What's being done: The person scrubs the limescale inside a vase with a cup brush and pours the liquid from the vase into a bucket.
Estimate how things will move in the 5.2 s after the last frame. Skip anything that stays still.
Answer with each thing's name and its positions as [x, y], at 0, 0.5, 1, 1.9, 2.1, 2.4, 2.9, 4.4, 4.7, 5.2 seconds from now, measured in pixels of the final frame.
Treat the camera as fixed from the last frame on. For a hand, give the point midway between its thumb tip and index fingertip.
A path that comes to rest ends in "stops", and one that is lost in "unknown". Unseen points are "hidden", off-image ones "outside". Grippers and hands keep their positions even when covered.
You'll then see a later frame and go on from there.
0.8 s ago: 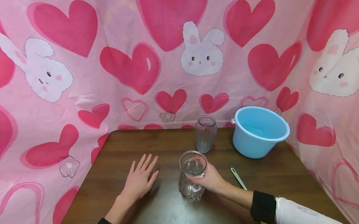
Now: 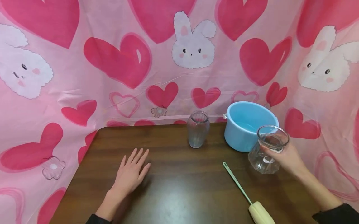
clear glass vase with white ribbon: [268, 151] [295, 131] [289, 112] [285, 104] [287, 105] [292, 112] [285, 135] [174, 138] [170, 135] [171, 132]
left hand: [146, 160] [145, 164] [148, 165] [148, 168] [149, 168] [149, 167] [149, 165] [149, 167] stops
right hand: [266, 141] [293, 120] [276, 111] [267, 121] [269, 120] [276, 114] [280, 128] [172, 133] [167, 130] [167, 127]

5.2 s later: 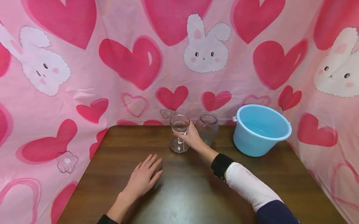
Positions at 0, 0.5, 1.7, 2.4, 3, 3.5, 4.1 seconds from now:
gray ribbed glass vase: [206, 129] [206, 129] [206, 129] [206, 129] [206, 129] [208, 134] [197, 157]
left hand: [159, 167] [159, 164] [164, 164] [183, 149] [203, 124] [206, 128] [195, 150]
right hand: [176, 128] [187, 152] [208, 160] [212, 164] [215, 165] [217, 164] [219, 166]

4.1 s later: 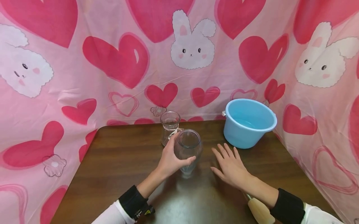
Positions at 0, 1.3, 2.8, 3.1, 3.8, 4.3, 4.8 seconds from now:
gray ribbed glass vase: [188, 152] [182, 166] stops
sponge cup brush with green handle: [247, 195] [247, 195] [232, 171] [219, 143] [193, 118] [184, 146] [183, 155]
left hand: [187, 146] [180, 162] [144, 156] [144, 154] [146, 156] [146, 157] [148, 159]
right hand: [211, 160] [212, 159] [221, 156] [216, 134] [192, 107] [182, 140] [181, 150]

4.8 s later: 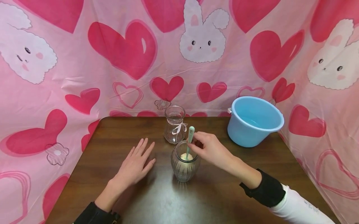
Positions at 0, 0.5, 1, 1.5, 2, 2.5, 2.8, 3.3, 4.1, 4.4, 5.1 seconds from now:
right hand: [186, 147] [186, 147] [204, 132] [217, 137] [220, 146] [220, 148] [217, 147] [199, 139] [186, 143] [194, 137] [196, 133]

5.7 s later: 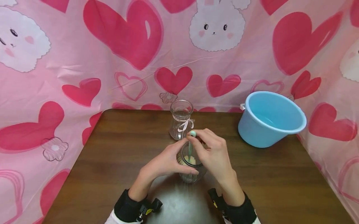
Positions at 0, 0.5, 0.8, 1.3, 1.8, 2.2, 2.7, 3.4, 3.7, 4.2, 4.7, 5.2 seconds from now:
gray ribbed glass vase: [192, 162] [193, 165] [191, 167] stops
sponge cup brush with green handle: [190, 154] [197, 154] [191, 159] [197, 157] [205, 156] [194, 157] [211, 154] [207, 154] [198, 156] [199, 156] [201, 156] [197, 157]
left hand: [195, 154] [196, 161] [196, 159] [196, 163] stops
right hand: [186, 139] [200, 142] [188, 147] [200, 144] [216, 147] [195, 142] [231, 144] [224, 144] [206, 142] [204, 143] [211, 144] [199, 144]

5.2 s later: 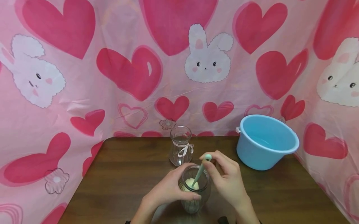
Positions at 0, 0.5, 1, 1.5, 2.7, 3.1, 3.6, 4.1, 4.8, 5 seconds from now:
sponge cup brush with green handle: [197, 177] [191, 180] [194, 176] [201, 171] [196, 172] [201, 171] [200, 172] [198, 173] [199, 173] [204, 174]
right hand: [198, 163] [187, 166] [192, 163] [207, 160] [195, 156] [208, 160] [203, 160] [198, 158] [202, 159] [208, 158]

